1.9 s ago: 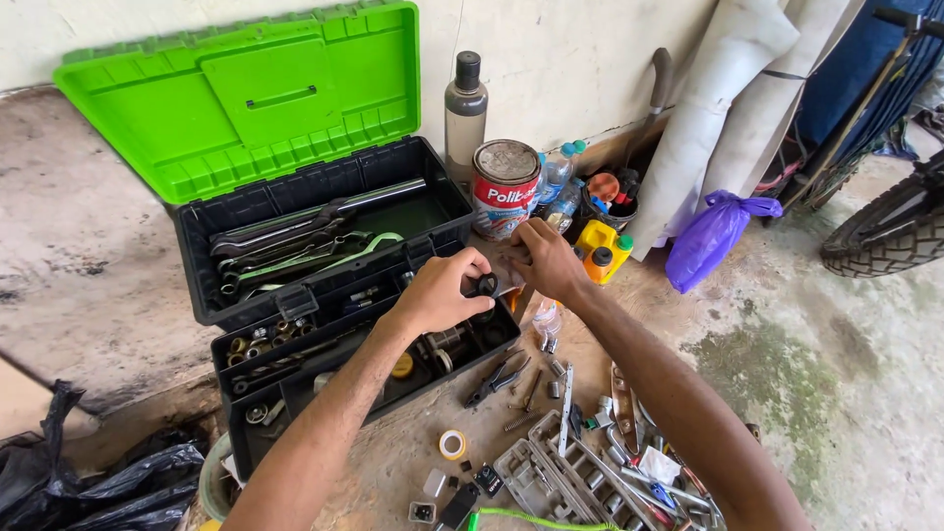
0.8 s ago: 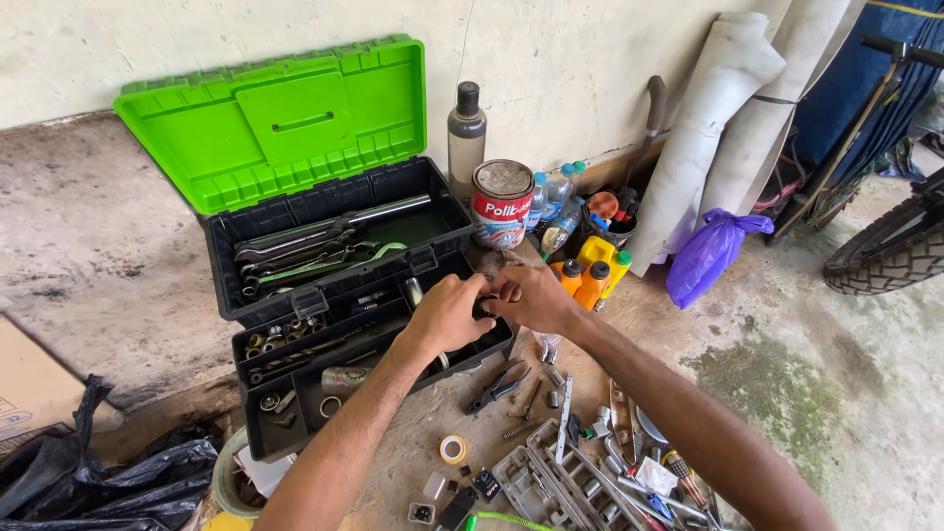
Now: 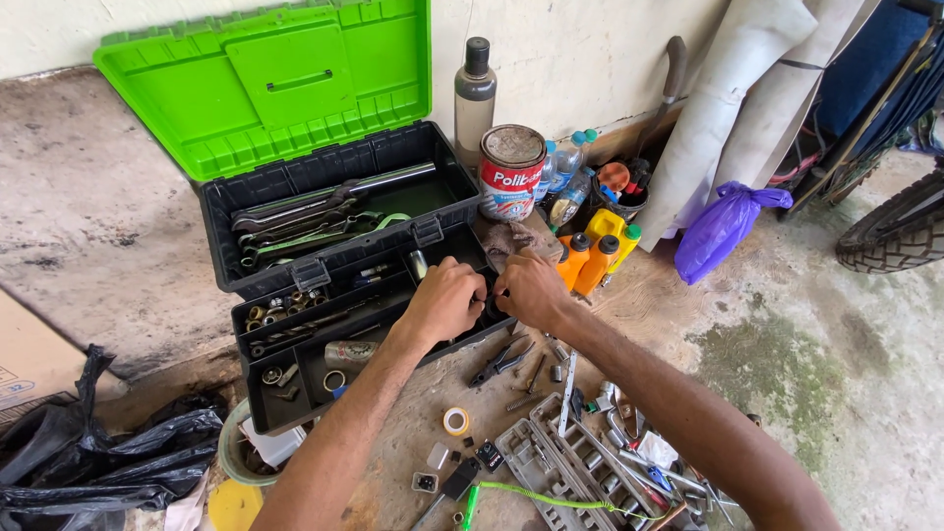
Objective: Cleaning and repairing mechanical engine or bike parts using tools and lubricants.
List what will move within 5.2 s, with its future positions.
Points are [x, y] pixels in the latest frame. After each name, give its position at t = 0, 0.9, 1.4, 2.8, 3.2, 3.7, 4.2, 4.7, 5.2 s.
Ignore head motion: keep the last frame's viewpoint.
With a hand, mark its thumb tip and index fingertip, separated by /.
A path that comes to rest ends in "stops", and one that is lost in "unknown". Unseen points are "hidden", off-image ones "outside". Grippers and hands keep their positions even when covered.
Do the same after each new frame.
left hand: [476, 308]/[477, 299] [477, 323]/[475, 320] [477, 320]/[477, 318] [483, 368]/[483, 341] [489, 452]/[496, 414] [591, 525]/[602, 491] outside/[692, 503] [685, 500]/[691, 485] [656, 483]/[662, 474]
right hand: [502, 306]/[500, 297] [499, 310]/[502, 301] [504, 308]/[504, 300] [531, 369]/[532, 317] [566, 462]/[565, 400] outside/[699, 518] outside outside/[753, 505] [718, 511]/[713, 501]

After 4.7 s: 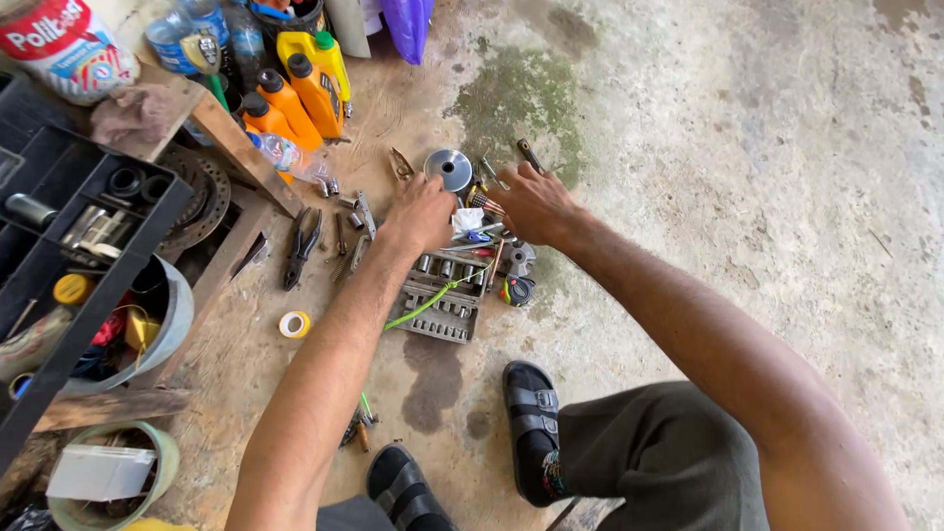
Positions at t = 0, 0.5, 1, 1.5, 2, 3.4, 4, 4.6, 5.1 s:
large black ring seal: hidden hidden hidden hidden hidden [469, 181] [433, 211] [202, 201] [111, 177]
small black rubber seal: hidden hidden hidden hidden hidden hidden hidden [306, 195] [190, 126]
left hand: [444, 229]/[447, 215] [454, 238]/[458, 229] [468, 232]/[478, 221] [467, 233]/[482, 219] [468, 229]/[474, 212] [466, 173]/[464, 164] [427, 210]/[421, 191] [225, 215]/[206, 203] [149, 184]/[108, 181]
right hand: [506, 225]/[490, 194] [509, 224]/[505, 220] [498, 228]/[497, 227] [493, 226]/[498, 228] [490, 220]/[496, 214] [486, 165]/[475, 164] [456, 186]/[443, 173] [316, 183]/[307, 168] [209, 136]/[196, 114]

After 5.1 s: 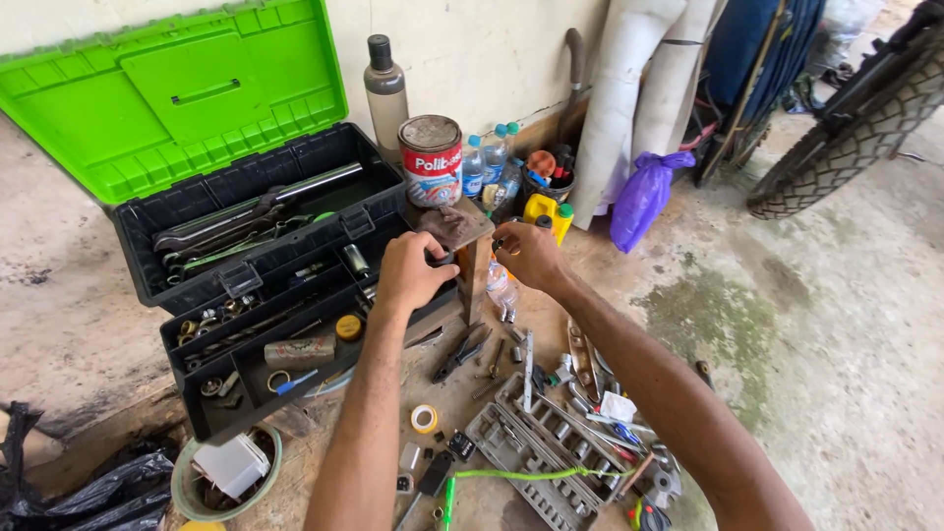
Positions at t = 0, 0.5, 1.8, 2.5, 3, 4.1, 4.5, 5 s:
brown cloth rag: [445, 224] [445, 224] [463, 213] [561, 306] [646, 353] [627, 388] [644, 411] [622, 389]
large black ring seal: [440, 257] [435, 238] hidden [501, 284] [593, 372] [580, 387] [595, 403] [567, 374]
small black rubber seal: [497, 245] [477, 221] hidden hidden [516, 264] stops
left hand: [456, 271]/[436, 259] [450, 254]/[433, 237] [417, 202]/[415, 194] [547, 288]/[524, 287] [645, 395]/[623, 370] [620, 402]/[608, 374] [633, 425]/[619, 425] [597, 369]/[598, 378]
right hand: [499, 253]/[497, 236] [476, 231]/[479, 207] [479, 197]/[474, 196] [568, 292]/[551, 280] [669, 336]/[654, 318] [689, 373]/[674, 382] [677, 364]/[660, 387] [642, 408]/[654, 350]

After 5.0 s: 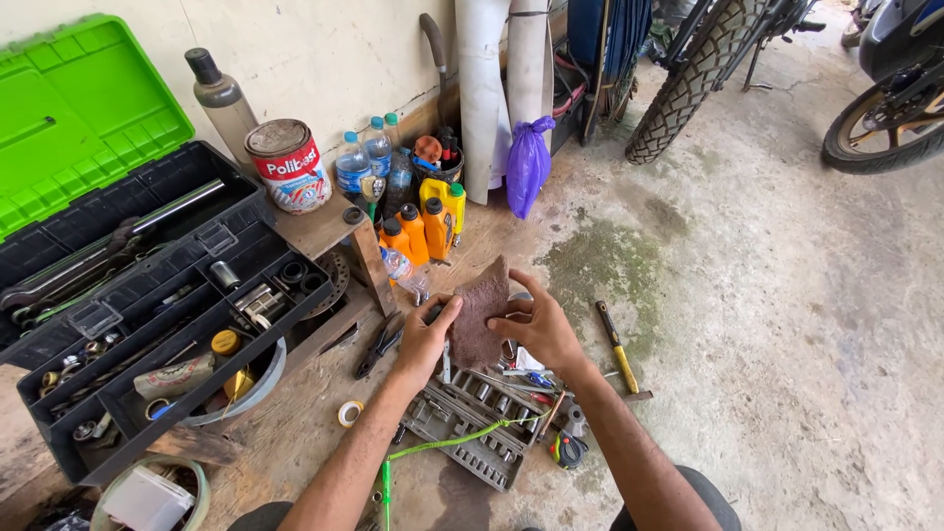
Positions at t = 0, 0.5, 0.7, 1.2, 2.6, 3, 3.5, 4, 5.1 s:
brown cloth rag: [479, 314] [471, 318] [473, 319] [478, 323] [494, 310] [492, 296] [498, 293] stops
left hand: [456, 301]/[464, 311] [464, 314]/[449, 296] [466, 324]/[453, 285] [463, 323]/[456, 310] [482, 307]/[486, 315] [490, 304]/[493, 312] [482, 293]/[482, 318] [496, 297]/[507, 311] [497, 307]/[504, 320]
right hand: [491, 323]/[502, 275] [487, 329]/[487, 296] [489, 320]/[487, 290] [488, 309]/[485, 289] [502, 324]/[489, 283] [511, 290]/[489, 287] [498, 288]/[501, 293] [510, 291]/[512, 295] [503, 300]/[514, 313]

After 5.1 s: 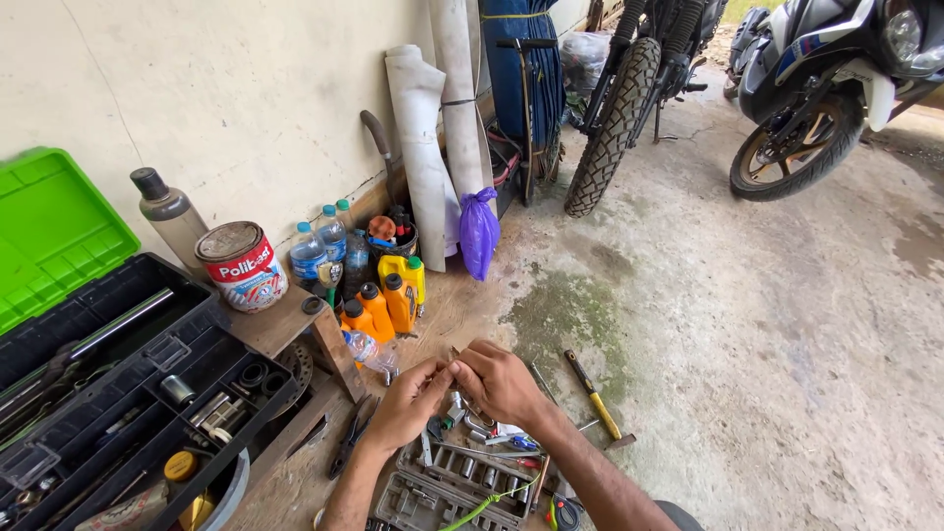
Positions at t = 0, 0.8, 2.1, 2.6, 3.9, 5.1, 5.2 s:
brown cloth rag: [454, 358] [455, 356] [463, 369] [462, 374] [464, 367] [466, 365] [473, 368]
large black ring seal: hidden hidden [422, 382] [445, 385] [448, 375] [442, 372] [448, 382]
left hand: [450, 373]/[460, 384] [444, 363]/[459, 365] [402, 357]/[426, 393] [435, 365]/[450, 379] [452, 399]/[443, 360] [454, 391]/[437, 350] [461, 398]/[447, 361]
right hand: [454, 365]/[469, 375] [445, 369]/[451, 360] [460, 377]/[455, 349] [455, 380]/[463, 361] stops

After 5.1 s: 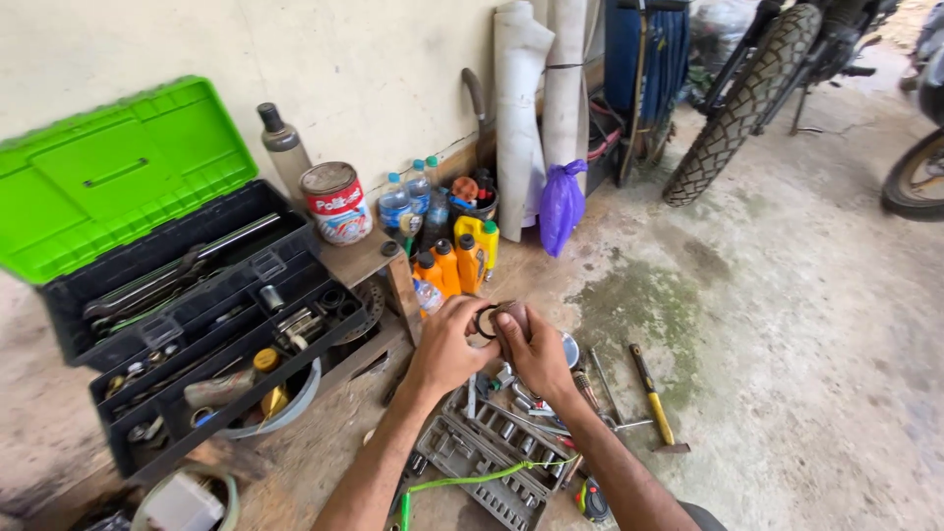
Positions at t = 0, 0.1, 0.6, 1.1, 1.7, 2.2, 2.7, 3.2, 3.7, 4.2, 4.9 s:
brown cloth rag: [512, 319] [518, 322] [508, 335] [447, 418] [383, 355] [350, 282] [333, 265] [325, 261] stops
large black ring seal: [488, 322] [493, 332] [504, 355] [420, 386] [292, 377] [281, 326] [289, 294] [294, 310] [303, 319] [301, 321] [333, 327]
left hand: [497, 341]/[487, 301] [502, 347]/[495, 312] [510, 388]/[499, 340] [429, 417]/[412, 374] [308, 399]/[290, 354] [294, 345]/[275, 308] [303, 307]/[280, 279] [308, 325]/[288, 293] [312, 335]/[295, 309] [312, 337]/[293, 308] [345, 334]/[341, 327]
right hand: [504, 319]/[500, 318] [509, 315]/[505, 318] [516, 316]/[488, 331] [433, 381]/[424, 386] [390, 363]/[402, 321] [361, 286]/[377, 263] [342, 262]/[348, 252] [336, 303]/[340, 300] [347, 336]/[363, 326] [345, 338]/[356, 323] [354, 295]/[365, 289]

